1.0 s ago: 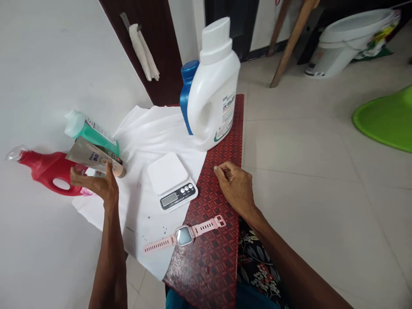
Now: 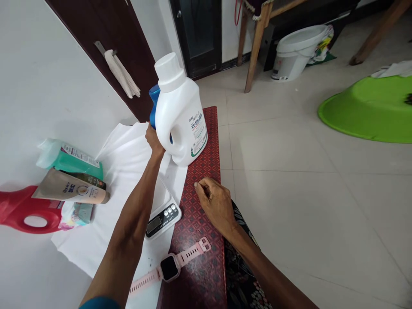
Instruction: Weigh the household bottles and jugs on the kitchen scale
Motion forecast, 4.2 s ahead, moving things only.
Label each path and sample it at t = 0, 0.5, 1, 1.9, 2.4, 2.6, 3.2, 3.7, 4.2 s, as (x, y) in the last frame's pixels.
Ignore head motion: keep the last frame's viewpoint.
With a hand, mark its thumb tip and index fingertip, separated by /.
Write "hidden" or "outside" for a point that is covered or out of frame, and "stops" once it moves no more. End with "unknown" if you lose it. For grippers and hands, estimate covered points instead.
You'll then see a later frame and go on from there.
blue plastic bottle: (138, 135) (115, 158) (117, 191) (114, 191) (62, 234) (64, 225) (61, 217) stops
large white detergent jug: (180, 114) (180, 114) (180, 114) (180, 114) (180, 114) (180, 114) (180, 114) (181, 113) (140, 105)

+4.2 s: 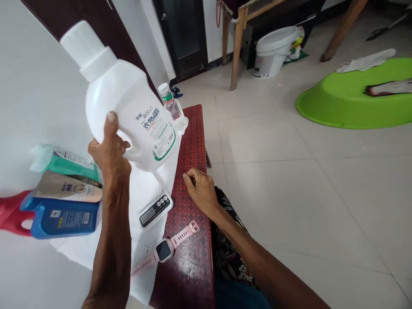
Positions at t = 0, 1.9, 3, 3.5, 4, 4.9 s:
large white detergent jug: (127, 107) hidden (88, 152) (89, 146) stops
clear bottle with white cap and green label: (173, 107) (173, 107) (173, 107) (173, 107) (172, 106) (119, 176)

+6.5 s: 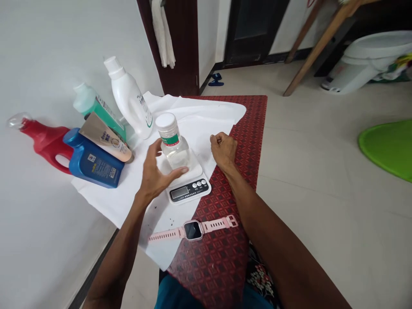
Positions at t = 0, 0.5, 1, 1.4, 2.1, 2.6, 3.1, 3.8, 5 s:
blue plastic bottle: (94, 161) (94, 161) (94, 161) (94, 161) (93, 163) (94, 187) (158, 145) (174, 137) (179, 124)
clear bottle with white cap and green label: (174, 146) (135, 129) (130, 128) stops
left hand: (180, 164)/(164, 144) (148, 137)/(131, 132) (145, 135)/(123, 128) (140, 168)/(136, 171) (93, 158)/(79, 165) (90, 184)/(77, 195) (151, 151)/(133, 146) (146, 151)/(139, 135) (181, 124)/(163, 118)
right hand: (213, 137)/(214, 144) (212, 137)/(210, 143) (212, 137)/(210, 143) (211, 138)/(211, 144) (209, 139)/(211, 146) (211, 137)/(211, 143) (212, 135)/(208, 141) (212, 135)/(208, 140) (223, 158)/(220, 164)

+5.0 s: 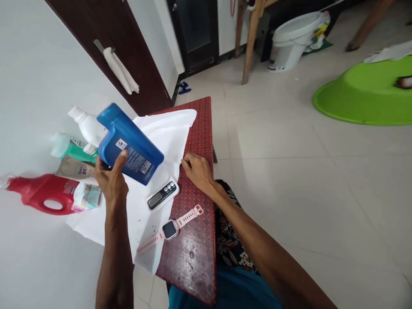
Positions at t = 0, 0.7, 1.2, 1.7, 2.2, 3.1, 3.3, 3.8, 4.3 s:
beige conditioner tube: (77, 169) (77, 169) (77, 169) (75, 177) (73, 185) (117, 156) (118, 155) (120, 135) (155, 97)
blue plastic bottle: (129, 148) (184, 99) stops
left hand: (126, 149)/(116, 147) (184, 97)/(174, 102) (152, 127)/(135, 121) unknown

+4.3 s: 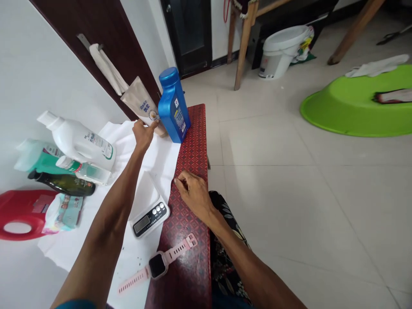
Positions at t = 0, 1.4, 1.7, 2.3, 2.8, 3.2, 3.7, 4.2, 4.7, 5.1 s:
clear bottle with white cap and green label: (84, 171) (87, 175) (93, 178) (111, 186) (110, 186) (138, 139) (155, 129) (156, 134) stops
left hand: (157, 122)/(152, 123) (102, 176)/(87, 180) unknown
right hand: (177, 180)/(180, 187) (171, 183)/(179, 190) (171, 183)/(178, 189) (173, 182)/(179, 190) (174, 181)/(179, 188) (176, 180)/(180, 187) (176, 180)/(180, 188) (172, 184)/(179, 189) stops

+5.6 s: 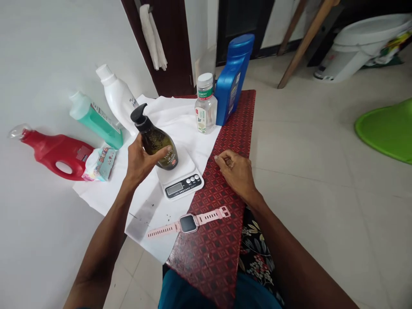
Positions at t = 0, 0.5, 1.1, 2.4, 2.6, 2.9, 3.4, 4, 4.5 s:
large white detergent jug: (120, 100) (120, 100) (120, 100) (120, 100) (126, 103) (123, 110) (94, 147) (145, 129) (142, 127)
dark green pump bottle: (156, 142) (159, 141) (158, 137) (187, 98) stops
left hand: (169, 146)/(154, 139) (174, 150)/(158, 134) (170, 141)/(156, 137) (140, 103)/(112, 100) (128, 103)/(122, 110) (121, 106)/(119, 116) (88, 154)/(84, 174) (136, 140)/(128, 157) (131, 146)/(132, 151)

